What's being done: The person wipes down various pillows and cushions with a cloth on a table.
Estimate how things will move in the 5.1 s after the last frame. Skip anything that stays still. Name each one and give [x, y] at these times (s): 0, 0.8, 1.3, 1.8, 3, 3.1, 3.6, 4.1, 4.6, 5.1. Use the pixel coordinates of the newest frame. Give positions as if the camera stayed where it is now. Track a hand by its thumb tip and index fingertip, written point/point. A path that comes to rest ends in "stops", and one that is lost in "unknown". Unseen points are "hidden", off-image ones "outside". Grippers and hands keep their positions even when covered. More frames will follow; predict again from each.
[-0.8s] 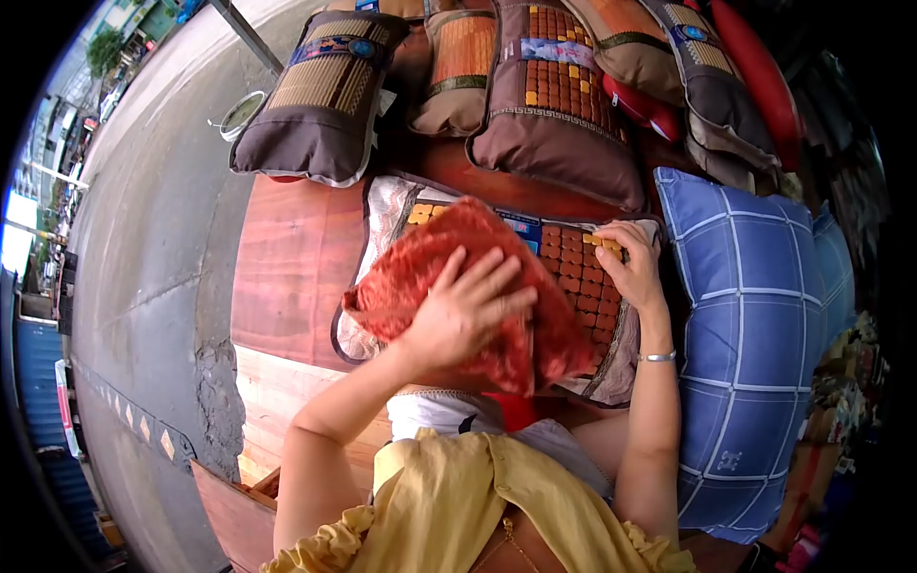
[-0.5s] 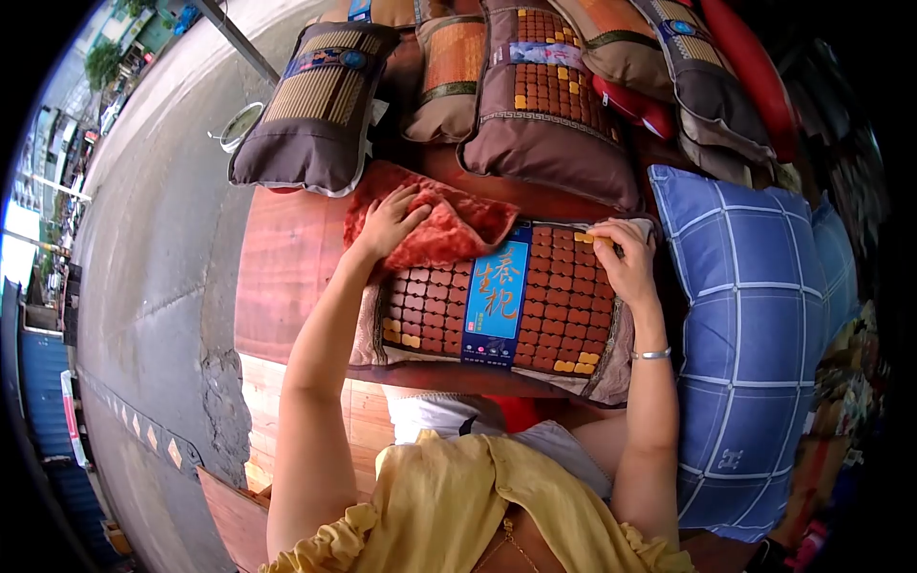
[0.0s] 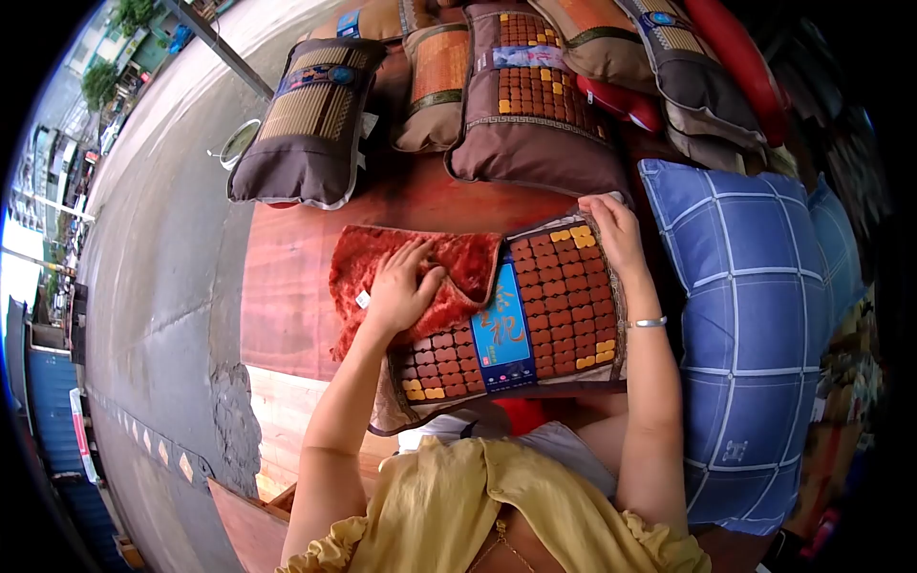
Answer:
red plush cloth: [408, 284] [526, 288] [573, 263] [568, 269] [628, 251] [632, 244] [551, 296] [612, 265] [611, 253] [596, 299]
bamboo tile pillow with blue label: [499, 318] [482, 320] [492, 318] [492, 331] [493, 329] [492, 327] [499, 309] [506, 298] stops
left hand: [438, 270]/[426, 242] [481, 279]/[465, 227] [451, 285]/[428, 239] [461, 289]/[453, 257] [494, 382]/[492, 317] [494, 406]/[502, 337] [503, 366]/[504, 306] [467, 241]/[455, 213] [477, 224]/[473, 219] [466, 221]/[465, 216]
right hand: [592, 200]/[580, 202] [539, 240]/[544, 201] [543, 236]/[555, 225] [517, 319]/[521, 295] [617, 249]/[620, 225] [630, 244]/[624, 223] [497, 361]/[505, 317] [620, 245]/[635, 218] [525, 267]/[543, 220] [526, 335]/[524, 311]

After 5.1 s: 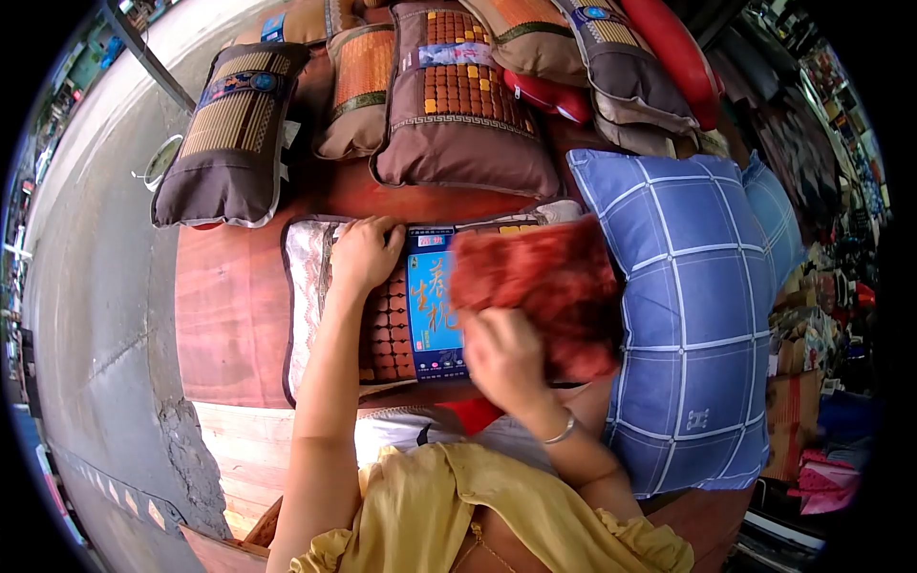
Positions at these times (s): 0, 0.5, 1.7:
red plush cloth: [537, 294] [539, 294] [434, 286]
left hand: [396, 227]/[393, 222] [381, 229]/[380, 221] [314, 262]/[316, 245]
right hand: [470, 338]/[465, 314] [534, 237]/[543, 212] [348, 336]/[339, 295]

